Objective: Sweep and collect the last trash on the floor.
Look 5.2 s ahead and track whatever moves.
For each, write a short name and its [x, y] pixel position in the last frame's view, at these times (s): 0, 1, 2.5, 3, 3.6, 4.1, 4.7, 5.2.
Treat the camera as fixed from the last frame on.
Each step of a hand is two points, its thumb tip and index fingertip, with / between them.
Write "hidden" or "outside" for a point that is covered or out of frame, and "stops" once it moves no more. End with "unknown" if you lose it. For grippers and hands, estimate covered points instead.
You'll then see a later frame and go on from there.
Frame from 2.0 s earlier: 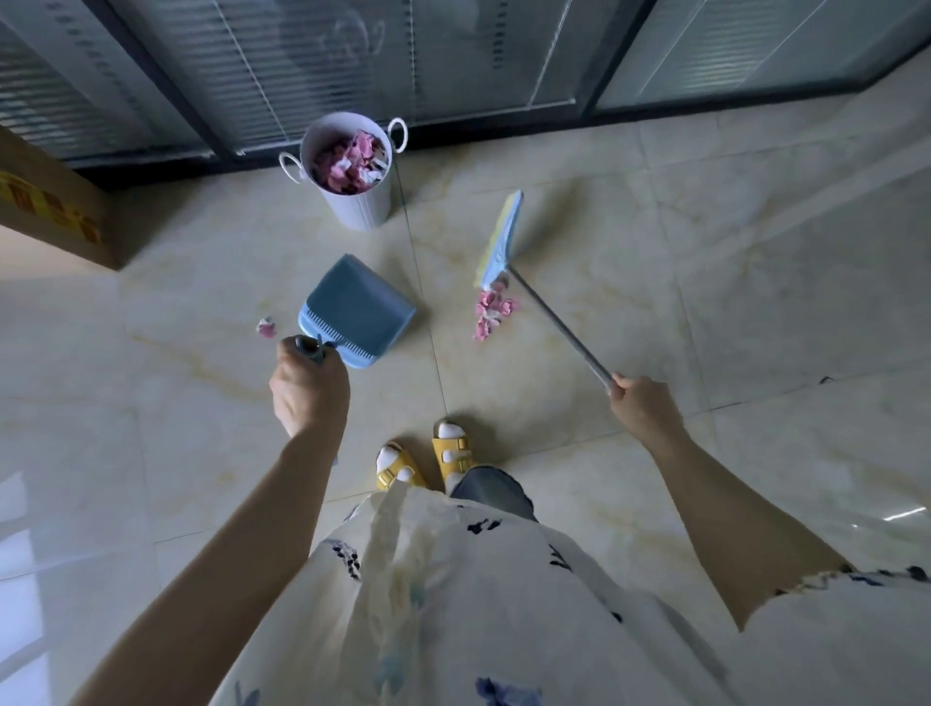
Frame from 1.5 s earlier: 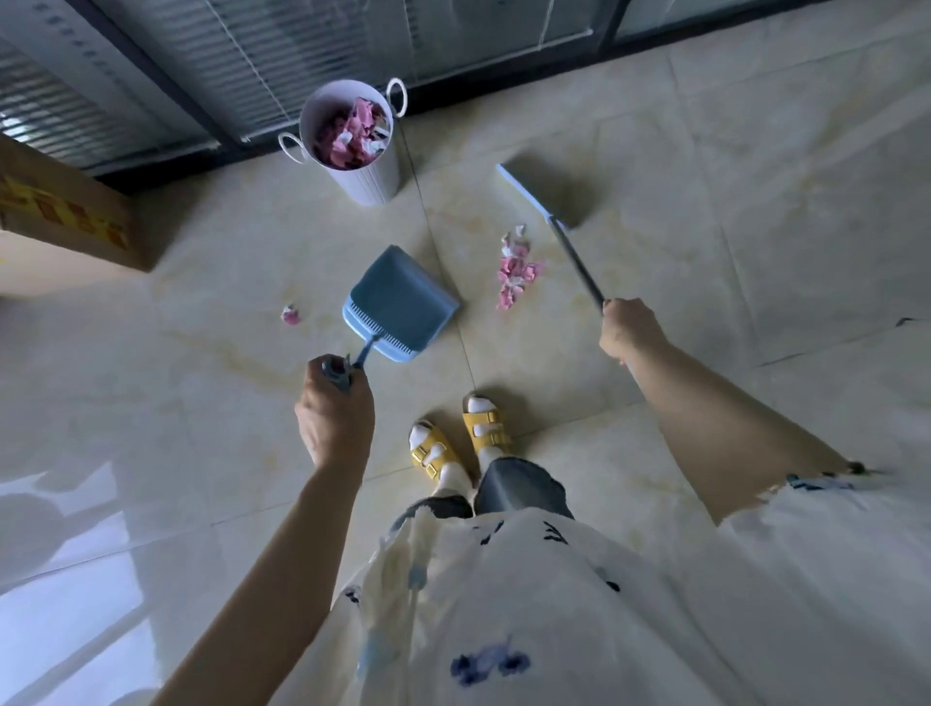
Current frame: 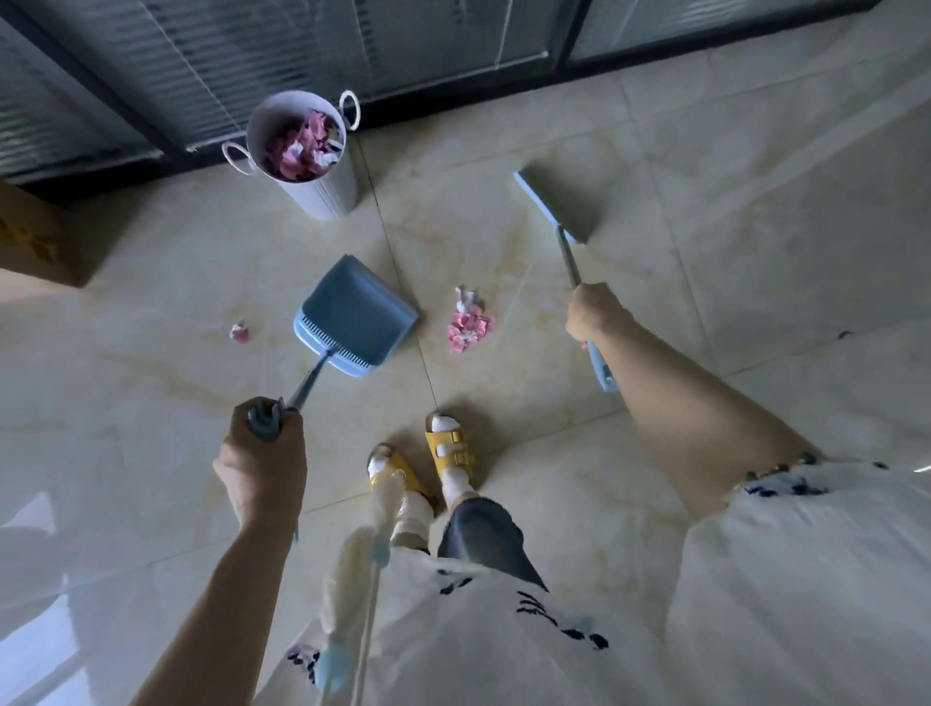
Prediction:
blue broom with grey pole: [567, 256] [531, 363] [335, 432] [339, 395] [192, 371] [109, 299] [111, 432] [111, 378]
blue long-handled dustpan: [356, 316] [344, 417] [288, 441] [261, 446] [211, 463] [100, 481] [80, 482] [97, 475]
pile of pink and white paper scraps: [467, 323] [467, 323] [307, 437] [286, 443] [249, 457] [163, 468] [150, 467] [161, 466]
small crumpled pink paper ball: [240, 332] [240, 332] [240, 332] [240, 332] [240, 332] [240, 332] [240, 390] [252, 416]
left hand: [286, 412]/[283, 406] [249, 434]/[246, 439] [191, 472]/[183, 480] [165, 499]/[166, 501] [134, 530]/[141, 524] [17, 557]/[38, 559] [36, 531]/[55, 526] [48, 532]/[67, 526]
right hand: [582, 316]/[589, 308] [542, 431]/[544, 423] [399, 476]/[404, 473] [383, 422]/[376, 439] [283, 375]/[262, 380] [163, 315]/[169, 312] [174, 409]/[166, 414] [188, 397]/[177, 406]

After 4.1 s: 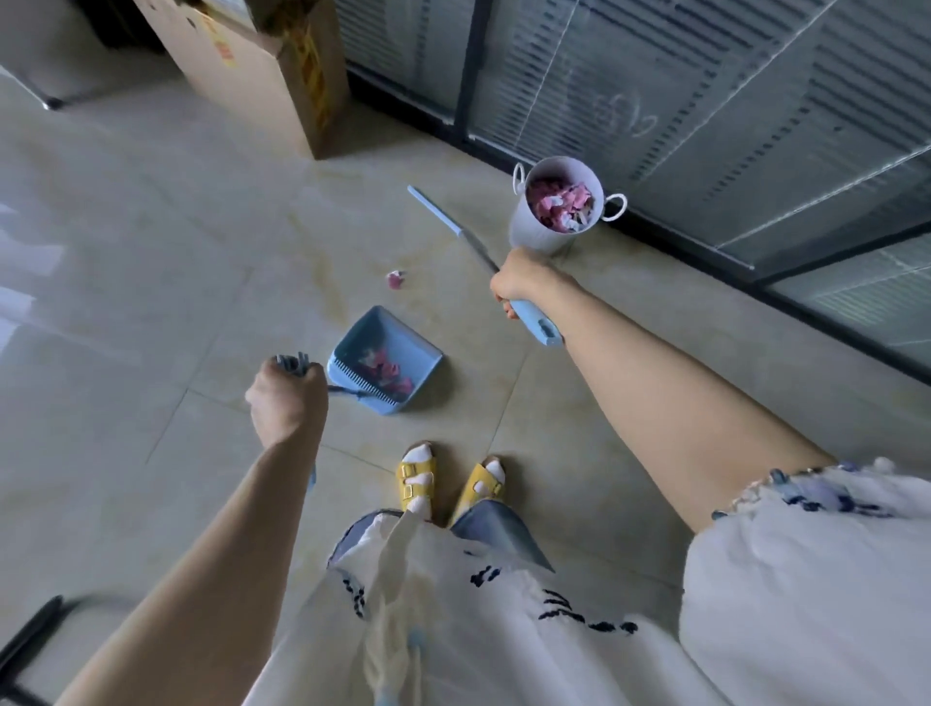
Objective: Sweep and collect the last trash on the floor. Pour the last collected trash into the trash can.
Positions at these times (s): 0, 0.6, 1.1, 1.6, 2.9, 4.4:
blue broom with grey pole: [480, 252] [430, 340] [448, 303] [447, 374] [793, 386] [797, 416]
blue long-handled dustpan: [384, 361] [372, 351] [382, 355] [396, 378] [644, 169] [805, 157]
pile of pink and white paper scraps: [386, 371] [376, 362] [381, 367] [392, 384] [587, 153] [704, 217]
small crumpled pink paper ball: [396, 278] [370, 323] [357, 346] hidden hidden hidden
left hand: [307, 372]/[308, 381] [329, 363]/[330, 366] [333, 369]/[334, 371] [349, 381]/[354, 382] [593, 267]/[566, 249] [619, 325]/[657, 313]
right hand: [504, 289]/[501, 286] [479, 358]/[483, 362] [477, 352]/[477, 356] [494, 410]/[491, 408] [829, 365]/[856, 372] [821, 415]/[849, 410]

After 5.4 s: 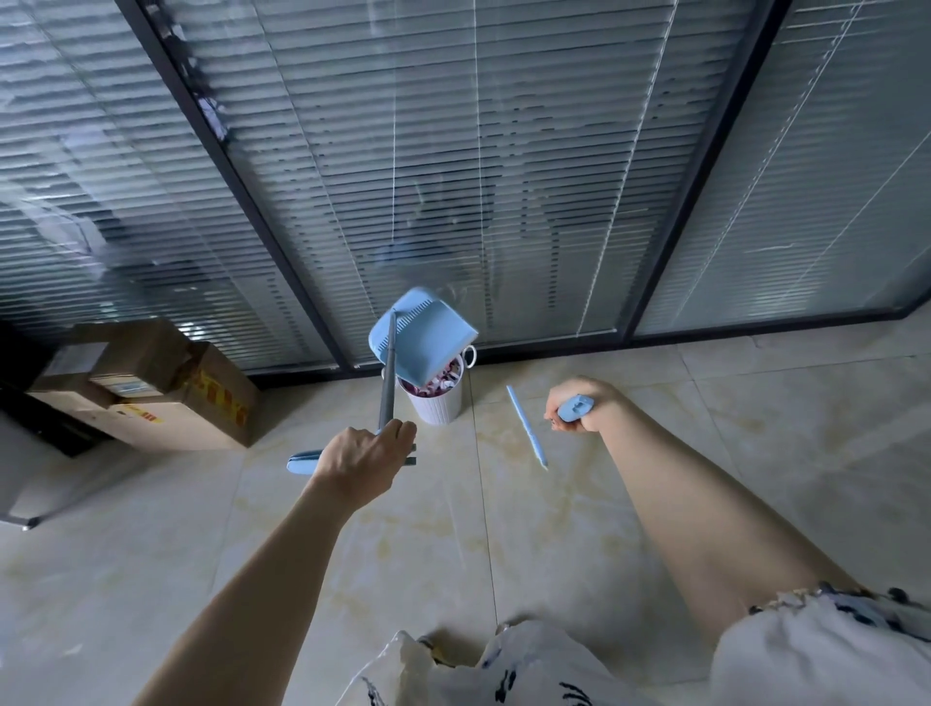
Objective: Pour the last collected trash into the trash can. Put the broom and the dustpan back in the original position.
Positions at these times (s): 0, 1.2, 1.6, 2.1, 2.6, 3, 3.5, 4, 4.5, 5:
blue broom with grey pole: [535, 428] [535, 396] [527, 387] [576, 435] [601, 426] [574, 368] [547, 312] [541, 264] [522, 236] [514, 253]
blue long-handled dustpan: [422, 338] [435, 330] [413, 335] [488, 378] [542, 368] [526, 328] [507, 309] [513, 281] [507, 257] [503, 252]
left hand: [372, 474]/[383, 455] [396, 477]/[398, 457] [380, 485]/[390, 461] [444, 403]/[437, 381] [493, 337]/[484, 329] [499, 290]/[493, 291] [505, 283]/[507, 278] [500, 276]/[509, 260] [522, 239]/[522, 235] [515, 240]/[512, 232]
right hand: [562, 414]/[557, 410] [571, 371]/[569, 375] [563, 365]/[566, 373] [588, 394]/[587, 406] [614, 381]/[611, 390] [601, 327]/[596, 333] [565, 292]/[563, 284] [546, 259]/[543, 246] [525, 234]/[518, 229] [509, 251]/[513, 258]

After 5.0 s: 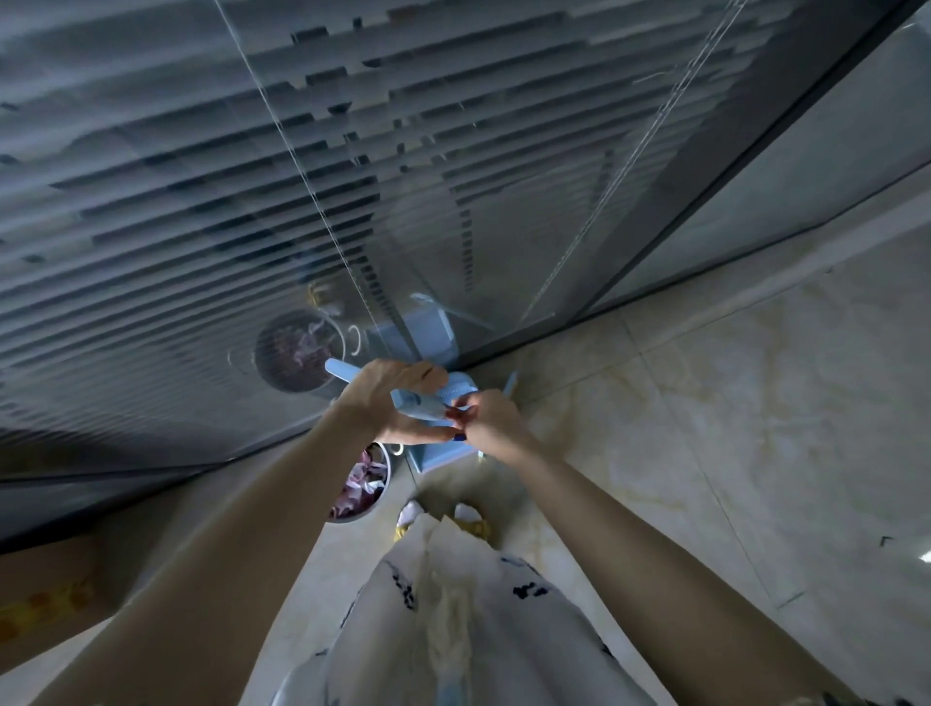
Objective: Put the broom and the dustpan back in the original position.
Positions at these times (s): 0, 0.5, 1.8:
blue broom with grey pole: [454, 415] [436, 413] [425, 384]
blue long-handled dustpan: [441, 448] [430, 443] [430, 430]
left hand: [459, 426]/[443, 382] [445, 411]/[431, 368] [421, 385]/[401, 376]
right hand: [448, 424]/[452, 415] [424, 418]/[435, 408] [396, 411]/[401, 373]

